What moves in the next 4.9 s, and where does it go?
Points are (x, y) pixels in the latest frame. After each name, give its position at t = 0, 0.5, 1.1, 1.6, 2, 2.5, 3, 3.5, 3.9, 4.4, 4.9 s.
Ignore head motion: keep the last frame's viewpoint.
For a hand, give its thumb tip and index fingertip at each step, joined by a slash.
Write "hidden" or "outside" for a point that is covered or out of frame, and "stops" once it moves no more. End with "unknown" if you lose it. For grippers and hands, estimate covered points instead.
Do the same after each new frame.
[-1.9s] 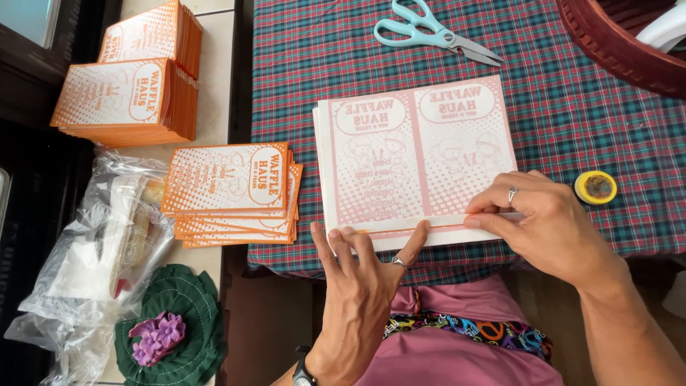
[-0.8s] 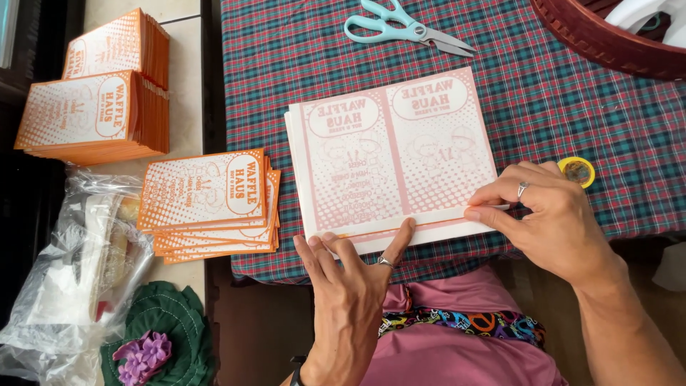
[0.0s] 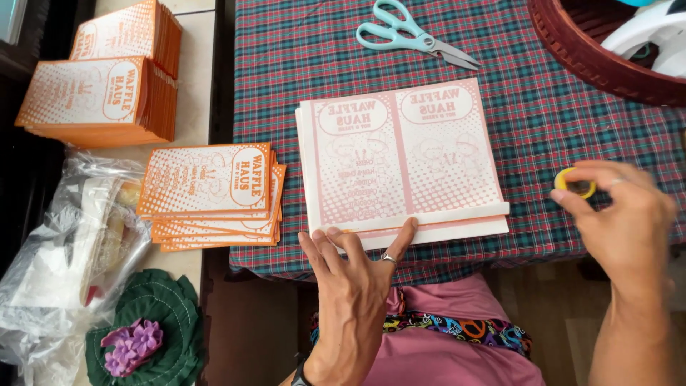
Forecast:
orange and white Waffle Haus paper wrapper sheet: (403, 157) (397, 156) (396, 156) (393, 155) (390, 161) (395, 160) (395, 159) (391, 164) (392, 164) (397, 163) (405, 160)
small round yellow cap: (575, 183) (482, 215) (489, 216) (449, 220) (397, 226) (375, 230) (359, 230) (343, 232) (355, 236) (299, 237) (336, 234)
left hand: (355, 250)/(418, 217) (362, 254)/(412, 214) (362, 251)/(414, 214) (361, 258)/(409, 214) (345, 264)/(367, 229) (380, 262)/(351, 229) (375, 260)/(348, 221) (384, 263)/(353, 224) (384, 253)/(364, 225) (320, 238)/(298, 228) (346, 248)/(335, 228)
right hand: (555, 189)/(570, 179) (469, 228)/(472, 212) (474, 224)/(480, 211) (439, 232)/(440, 220) (391, 245)/(389, 215) (373, 250)/(368, 213) (348, 251)/(353, 218) (349, 233)/(332, 197) (400, 256)/(391, 235) (400, 251)/(395, 234) (402, 246)/(400, 234)

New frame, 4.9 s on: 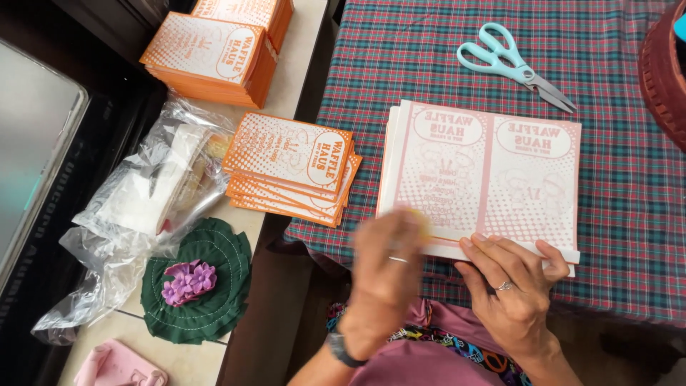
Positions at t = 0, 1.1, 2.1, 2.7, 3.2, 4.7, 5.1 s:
orange and white Waffle Haus paper wrapper sheet: (487, 177) (480, 170) (481, 174) (475, 172) (474, 160) (471, 155) (469, 154)
small round yellow cap: (414, 226) (354, 190) stops
left hand: (416, 243)/(416, 221) (409, 250)/(402, 252) (442, 275)/(444, 260) (456, 249)/(466, 238) (486, 240)/(484, 240) (517, 227)/(497, 225) (516, 226)/(494, 226)
right hand: (460, 257)/(463, 245) (476, 257)/(478, 242) (461, 260)/(452, 254) (527, 246)/(522, 245) (546, 245)/(552, 240) (540, 235)/(547, 236) (537, 234)/(544, 234)

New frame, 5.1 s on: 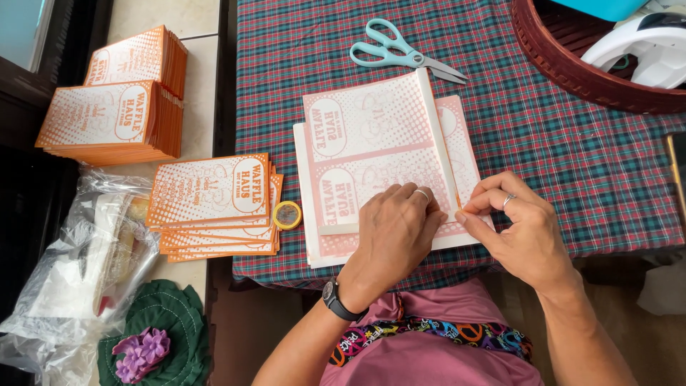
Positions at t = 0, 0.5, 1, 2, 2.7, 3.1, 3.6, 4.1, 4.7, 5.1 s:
left hand: (442, 211)/(423, 216) (438, 208)/(422, 217) (368, 234)/(345, 231) (336, 233)/(325, 240) (316, 238)/(332, 235) (332, 265)/(343, 241) (396, 277)/(364, 235) (390, 233)/(348, 253) (325, 243)/(325, 227) (323, 251)/(348, 246)
right hand: (461, 213)/(467, 212) (474, 235)/(459, 224) (425, 259)/(419, 231) (422, 252)/(414, 231) (436, 247)/(419, 233) (440, 245)/(418, 231) (441, 245)/(414, 234) (440, 247)/(416, 238) stops

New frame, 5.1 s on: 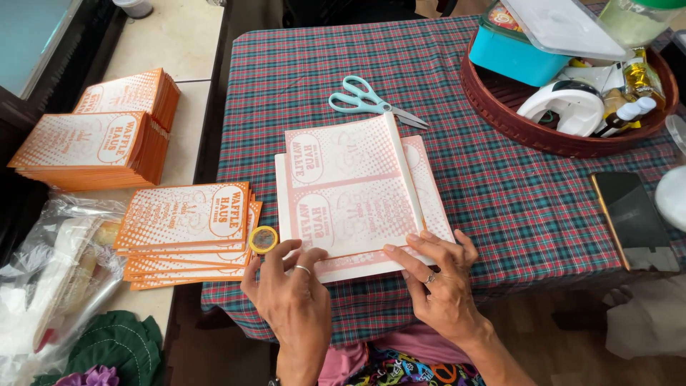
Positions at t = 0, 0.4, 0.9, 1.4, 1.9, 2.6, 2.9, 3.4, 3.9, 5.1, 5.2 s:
left hand: (300, 263)/(324, 255) (338, 268)/(327, 254) (306, 247)/(307, 245) (291, 246)/(306, 247) (303, 272)/(324, 246) (297, 249)/(301, 241) (238, 253)/(246, 233) (270, 238)/(266, 219) (307, 284)/(324, 243) (282, 253)/(274, 231) (265, 248)/(253, 226)
right hand: (406, 266)/(390, 251) (405, 265)/(389, 249) (406, 264)/(390, 250) (411, 263)/(390, 246) (410, 260)/(391, 244) (415, 259)/(393, 247) (409, 265)/(396, 252) (408, 266)/(395, 252) (412, 266)/(397, 253) (414, 271)/(423, 239) (413, 272)/(419, 236)

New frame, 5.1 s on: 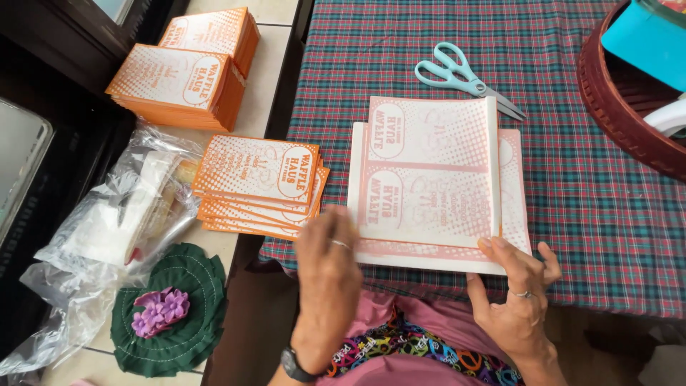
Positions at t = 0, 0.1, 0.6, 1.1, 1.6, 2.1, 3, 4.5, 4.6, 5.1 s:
orange and white Waffle Haus paper wrapper sheet: (431, 168) (429, 166) (427, 166) (423, 166) (422, 167) (417, 186) (438, 288) (401, 294) stops
small round yellow cap: hidden (333, 218) (452, 252) (495, 246) (534, 243) (571, 238) stops
left hand: (349, 229)/(344, 206) (334, 222)/(327, 199) (456, 287)/(432, 239) (443, 282)/(421, 238) (448, 282)/(418, 240) (467, 272)/(472, 264) (463, 258)/(468, 216) (406, 249)/(399, 244) stops
right hand: (471, 270)/(495, 245) (472, 272)/(493, 241) (450, 271)/(461, 245) (479, 247)/(483, 236) (518, 242)/(527, 228) (570, 250)/(588, 229) (487, 272)/(489, 251) (480, 309)/(479, 307) stops

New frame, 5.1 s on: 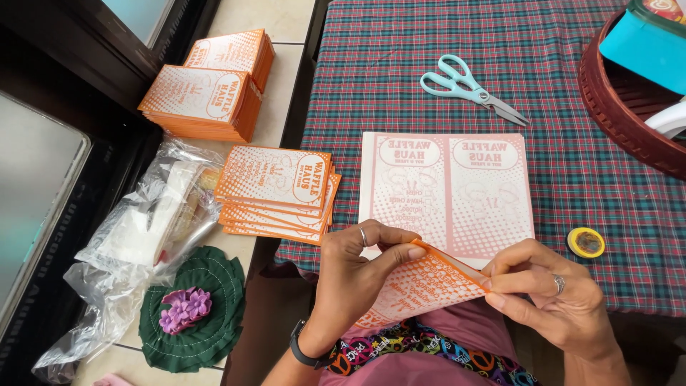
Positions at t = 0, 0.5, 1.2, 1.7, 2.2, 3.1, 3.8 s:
orange and white Waffle Haus paper wrapper sheet: (418, 286) (422, 280) (492, 242) (438, 175) stops
left hand: (421, 247)/(415, 243) (418, 246)/(414, 247) (491, 206)/(490, 210) (402, 237)/(411, 230) (407, 238)/(407, 237) (407, 224)/(411, 208) (403, 225)/(414, 207)
right hand: (492, 299)/(489, 296) (484, 295)/(484, 288) (539, 247)/(563, 232) (476, 240)/(464, 232) (478, 239)/(464, 238) (470, 237)/(464, 241) (470, 239)/(469, 247)

